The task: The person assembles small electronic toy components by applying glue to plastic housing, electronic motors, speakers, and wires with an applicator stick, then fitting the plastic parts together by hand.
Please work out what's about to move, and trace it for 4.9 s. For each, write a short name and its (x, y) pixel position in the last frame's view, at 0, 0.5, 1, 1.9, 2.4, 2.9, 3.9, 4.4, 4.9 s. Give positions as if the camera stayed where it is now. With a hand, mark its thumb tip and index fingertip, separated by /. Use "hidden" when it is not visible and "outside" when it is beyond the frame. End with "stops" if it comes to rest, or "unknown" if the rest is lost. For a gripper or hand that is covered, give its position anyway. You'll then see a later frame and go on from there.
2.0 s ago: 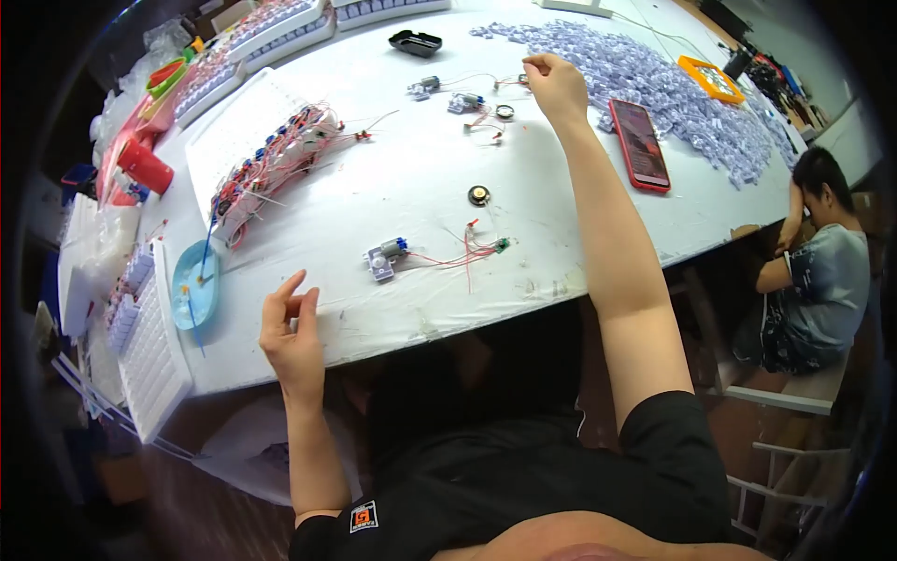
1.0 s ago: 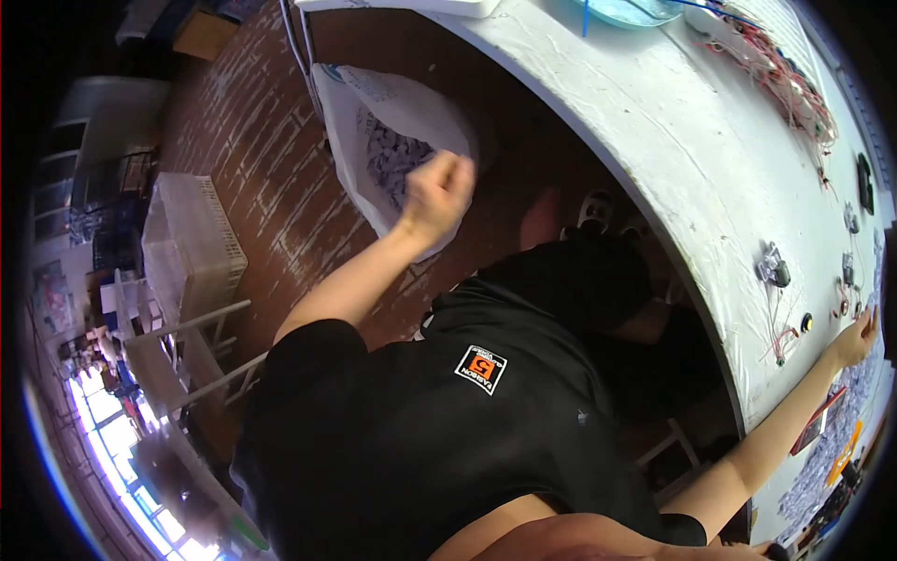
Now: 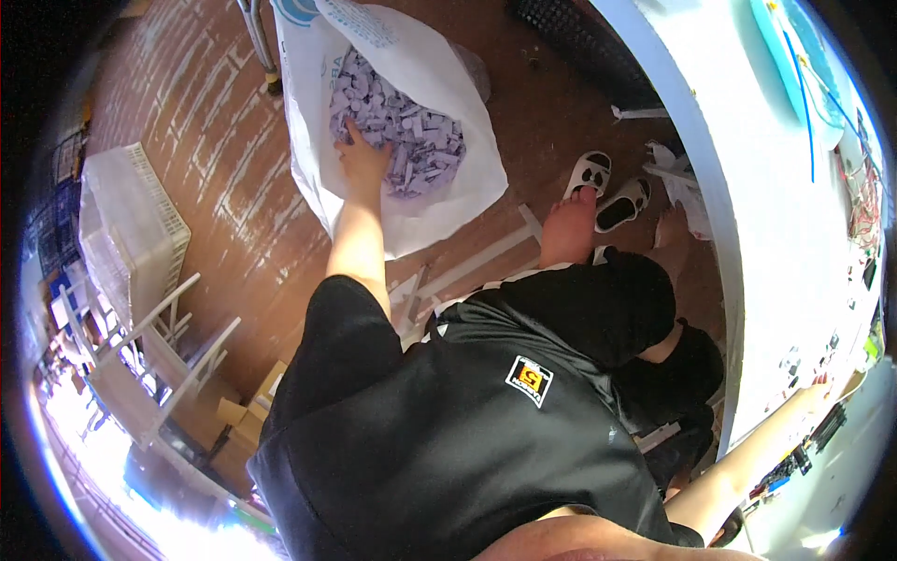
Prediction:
handful of lavender plastic housings: hidden hidden (382, 147) (370, 160) (314, 78) hidden (853, 281) stops
lavender plastic housing cover: hidden hidden hidden hidden hidden hidden (840, 278) (824, 275) (806, 293)
left hand: (388, 149)/(348, 123) (407, 149)/(360, 134) (404, 151)/(360, 150) (383, 143)/(374, 135) (332, 38)/(341, 32) unknown

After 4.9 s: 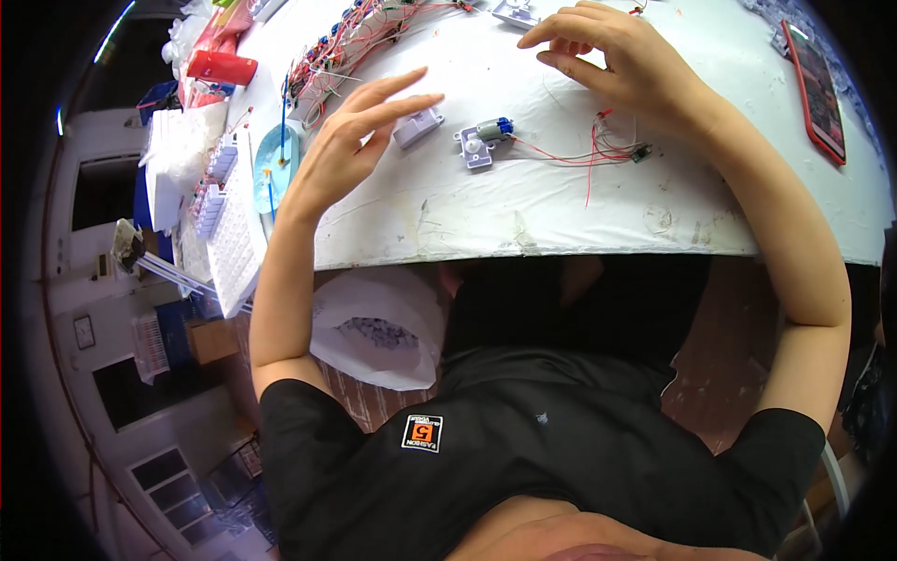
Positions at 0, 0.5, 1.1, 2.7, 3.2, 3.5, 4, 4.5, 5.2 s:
lavender plastic housing cover: (418, 128) (418, 128) (454, 129) (465, 138) (466, 152) (477, 149) (483, 132) (500, 127) (515, 104)
wired motor and speaker in lavender housing: (482, 142) (482, 142) (482, 142) (482, 142) (482, 152) (485, 150) (492, 132) (509, 125) (517, 106)
left hand: (393, 117)/(428, 94) (407, 159)/(397, 103) (447, 170)/(430, 127) (454, 180)/(452, 147) (449, 184)/(469, 154) (459, 183)/(475, 155) (469, 156)/(471, 121) (491, 146)/(481, 118) (417, 190)/(390, 157)
right hand: (551, 59)/(528, 42) (548, 74)/(527, 57) (552, 77)/(533, 56) (532, 97)/(510, 83) (524, 148)/(522, 142) (528, 152)/(533, 141) (517, 138)/(500, 112) (529, 132)/(528, 110) (544, 115)/(527, 88)

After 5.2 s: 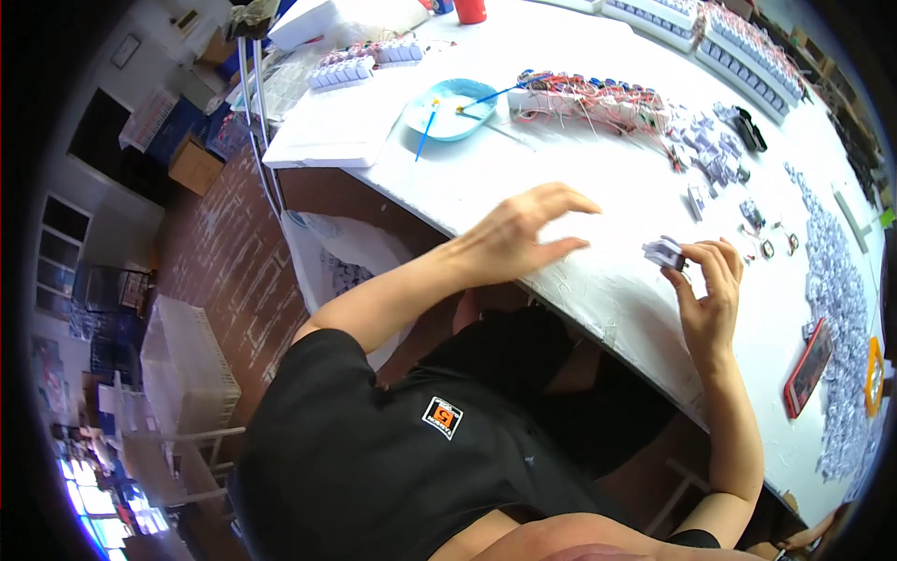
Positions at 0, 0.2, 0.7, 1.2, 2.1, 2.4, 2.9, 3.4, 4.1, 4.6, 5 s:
lavender plastic housing cover: (662, 251) (670, 245) (394, 73) hidden hidden hidden hidden (369, 32) (346, 39) (333, 44) (362, 46)
wired motor and speaker in lavender housing: (667, 255) (677, 249) (409, 80) hidden hidden hidden hidden (377, 39) (376, 15) (334, 47) (361, 50)
left hand: (583, 244)/(596, 212) (538, 215)/(547, 174) (382, 103)/(381, 68) (315, 12)/(319, 9) (346, 4)/(344, 6) (340, 17)/(340, 20) (342, 29)/(341, 29) (370, 37)/(361, 29) (373, 9)/(369, 6) (338, 46)/(330, 35) (365, 53)/(361, 39)
right hand: (670, 271)/(681, 252) (670, 270)/(688, 250) (405, 106)/(417, 77) (395, 60)/(408, 41) (395, 58)/(400, 51) (397, 69)/(406, 62) (393, 73)/(408, 63) (415, 68)/(418, 61) (449, 347)/(421, 330) (456, 342)/(439, 332) (459, 336)/(439, 327)

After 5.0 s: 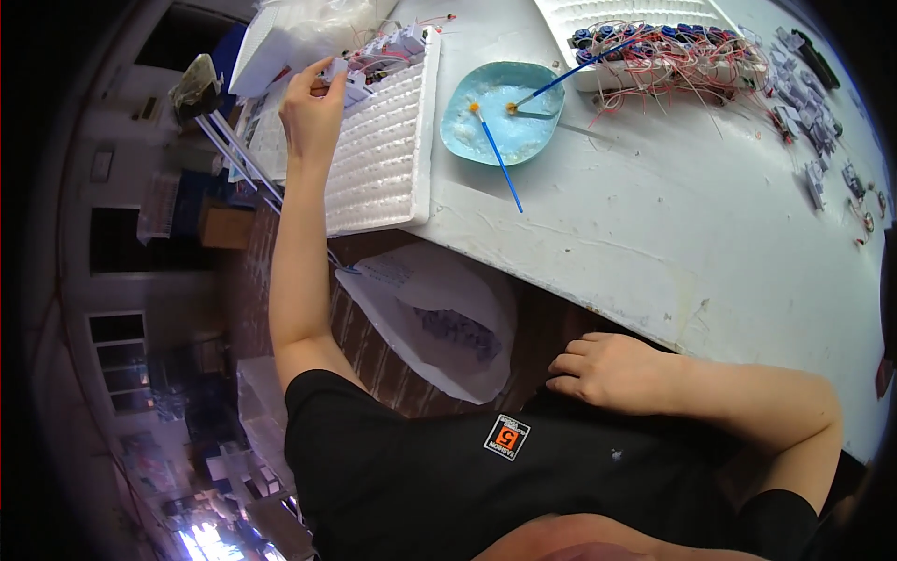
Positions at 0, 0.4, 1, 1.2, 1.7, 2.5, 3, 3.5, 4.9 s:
lavender plastic housing cover: (335, 69) (297, 64) (371, 58) (365, 65) (369, 68) (376, 71) (372, 72) hidden hidden
wired motor and speaker in lavender housing: (338, 73) (301, 68) (381, 60) (374, 65) (377, 69) (374, 76) (375, 76) hidden hidden
left hand: (343, 75)/(329, 61) (303, 69)/(290, 59) (366, 64)/(361, 55) (364, 71)/(360, 62) (368, 74)/(359, 66) (384, 72)/(370, 67) (380, 78)/(365, 72) (348, 155)/(349, 121) (825, 260)/(840, 248)
right hand: (584, 391)/(559, 382) (366, 97)/(390, 115) (367, 46)/(384, 42) (367, 47)/(386, 39) (379, 55)/(398, 50) (384, 70)/(404, 68) (513, 203)/(520, 201) (795, 352)/(794, 328) (810, 212)/(815, 207)

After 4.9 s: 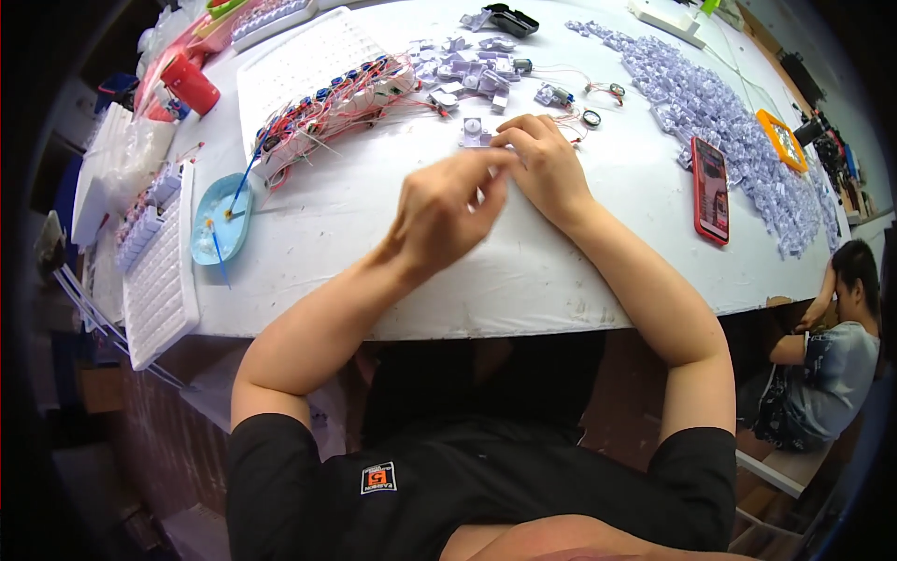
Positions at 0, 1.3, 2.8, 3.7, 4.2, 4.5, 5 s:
lavender plastic housing half: (475, 133) (471, 207) stops
left hand: (498, 179)/(506, 157) (440, 121)/(445, 107) (271, 134)/(274, 123) (270, 129)/(265, 123) (270, 119)/(274, 116) (264, 120)/(258, 115) (277, 133)/(268, 131)
right hand: (499, 152)/(501, 144) (575, 91)/(574, 88) (507, 182)/(510, 178) (510, 184)/(513, 180) (508, 187)/(506, 182) (507, 187)/(507, 182) (500, 190)/(504, 185)

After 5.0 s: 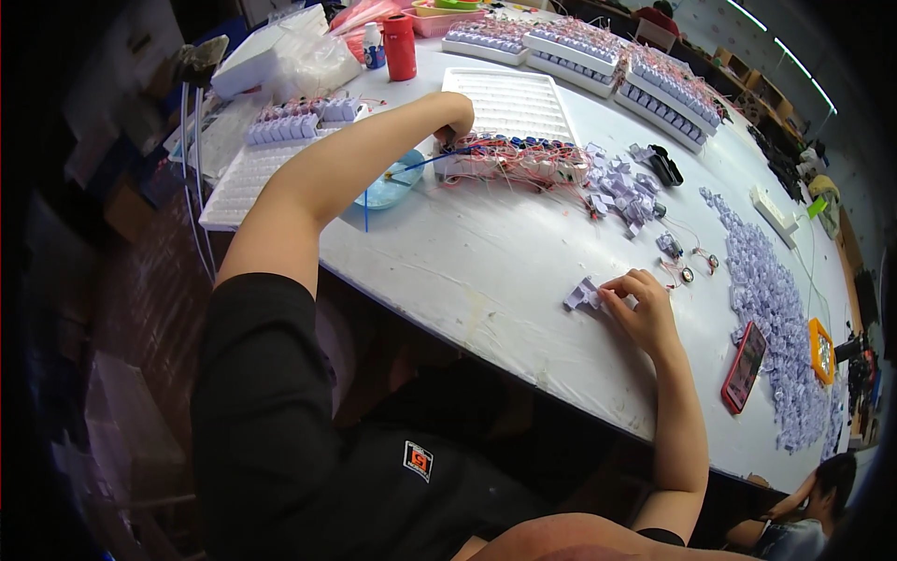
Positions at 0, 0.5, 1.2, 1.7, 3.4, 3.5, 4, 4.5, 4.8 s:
blue-capped motor with wires and speaker: (448, 140) (444, 105) (603, 215) (596, 255) (612, 259) (611, 259) (612, 260) (630, 245) (599, 260)
left hand: (453, 143)/(447, 136) (452, 105)/(440, 103) (615, 236)/(610, 223) (590, 263)/(605, 250) (600, 268)/(617, 253) (600, 267)/(619, 252) (602, 268)/(623, 248) (568, 303)/(594, 269) (550, 302)/(579, 266)
right hand: (604, 294)/(607, 292) (602, 295)/(605, 291) (637, 247)/(616, 257) (645, 276)/(644, 269) (619, 265)/(611, 247) (619, 265)/(610, 247) (629, 268)/(615, 243) (635, 257)/(632, 240) (606, 277)/(605, 255)

